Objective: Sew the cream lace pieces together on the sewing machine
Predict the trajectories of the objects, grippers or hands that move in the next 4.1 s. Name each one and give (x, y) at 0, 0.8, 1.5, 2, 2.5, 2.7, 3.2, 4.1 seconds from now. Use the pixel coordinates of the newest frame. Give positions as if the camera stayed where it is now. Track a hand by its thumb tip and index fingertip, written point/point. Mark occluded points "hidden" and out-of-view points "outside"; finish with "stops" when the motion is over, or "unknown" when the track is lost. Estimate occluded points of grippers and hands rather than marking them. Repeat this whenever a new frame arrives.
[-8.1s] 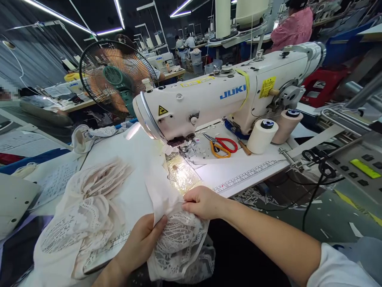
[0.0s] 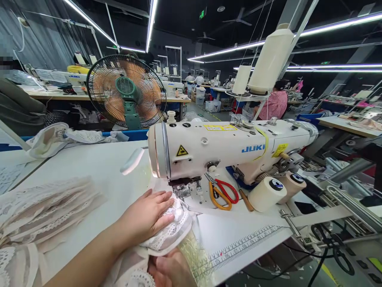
cream lace bra piece: (149, 246) (148, 240) (143, 249) (138, 248) (142, 241) (141, 239) (140, 239) (139, 232)
left hand: (172, 213)/(175, 202) (163, 211)/(165, 194) (170, 232)/(182, 217) (172, 229)/(180, 226) (167, 210)/(171, 216) (163, 205)/(156, 219) (168, 210)/(175, 207) (166, 204)/(175, 200)
right hand: (154, 272)/(138, 227) (148, 263)/(134, 248) (186, 217)/(188, 225) (182, 219)/(185, 225) (184, 214)/(179, 214) (185, 214)/(181, 213) (183, 212)/(179, 211) (196, 198)/(194, 205)

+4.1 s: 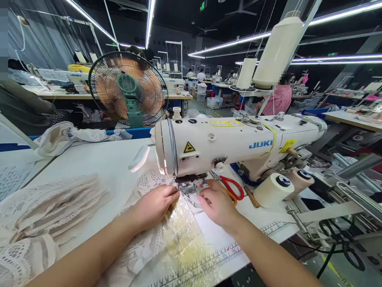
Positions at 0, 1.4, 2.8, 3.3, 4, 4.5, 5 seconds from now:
cream lace bra piece: (146, 227) (150, 244) (166, 236) (168, 231) (167, 218) (167, 207) (168, 201)
left hand: (171, 200)/(181, 196) (170, 196)/(163, 203) (173, 201)/(171, 205) (169, 202)/(169, 203) (162, 234)/(165, 196) (160, 213)/(163, 183) (157, 198)/(160, 177)
right hand: (202, 194)/(200, 201) (183, 242)/(181, 207) (186, 226)/(183, 208) (184, 220)/(183, 203) (188, 232)/(185, 217) (179, 223)/(181, 198) (176, 226)/(181, 201)

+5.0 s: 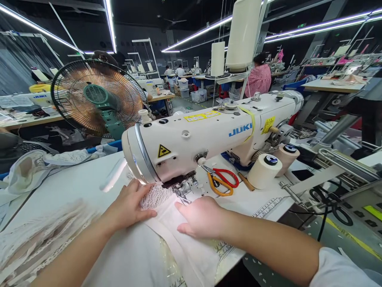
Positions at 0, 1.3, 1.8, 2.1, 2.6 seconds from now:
cream lace bra piece: (164, 209) (167, 210) (160, 208) (159, 201) (153, 192)
left hand: (153, 208)/(152, 186) (173, 224)/(168, 200) (177, 243)/(179, 253) (190, 267)/(192, 239) (176, 234)/(186, 230)
right hand: (176, 232)/(178, 205) (197, 245)/(193, 241) (207, 250)/(202, 244) (207, 252)/(201, 241) (199, 244)/(194, 225)

